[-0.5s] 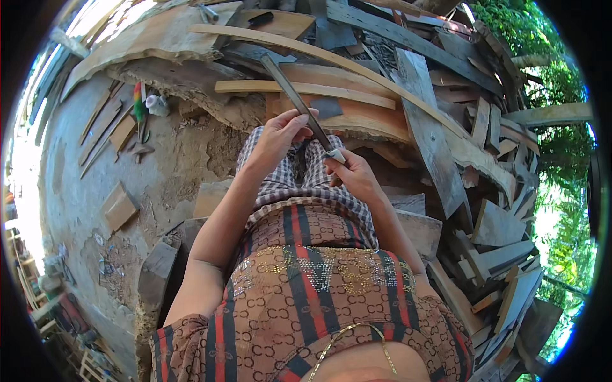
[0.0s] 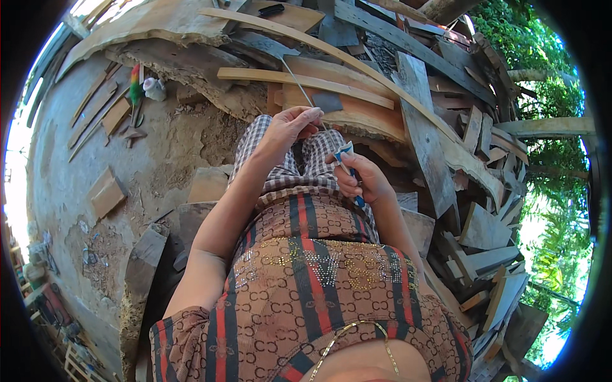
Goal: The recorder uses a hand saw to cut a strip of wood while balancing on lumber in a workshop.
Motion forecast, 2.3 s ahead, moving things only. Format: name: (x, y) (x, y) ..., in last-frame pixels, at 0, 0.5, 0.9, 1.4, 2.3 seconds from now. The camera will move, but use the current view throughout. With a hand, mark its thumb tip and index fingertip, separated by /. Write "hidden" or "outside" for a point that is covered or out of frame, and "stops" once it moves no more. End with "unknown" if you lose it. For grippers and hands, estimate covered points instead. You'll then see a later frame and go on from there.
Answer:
narrow saw blade with blue wrapped handle: (320, 124) (336, 116) (337, 126) (366, 116) (375, 90)
left hand: (314, 110)/(321, 114) (311, 101)/(318, 103) unknown
right hand: (343, 157)/(329, 163) (354, 147)/(336, 152) (347, 145)/(329, 146) (366, 140)/(357, 136) (373, 119)/(371, 115)

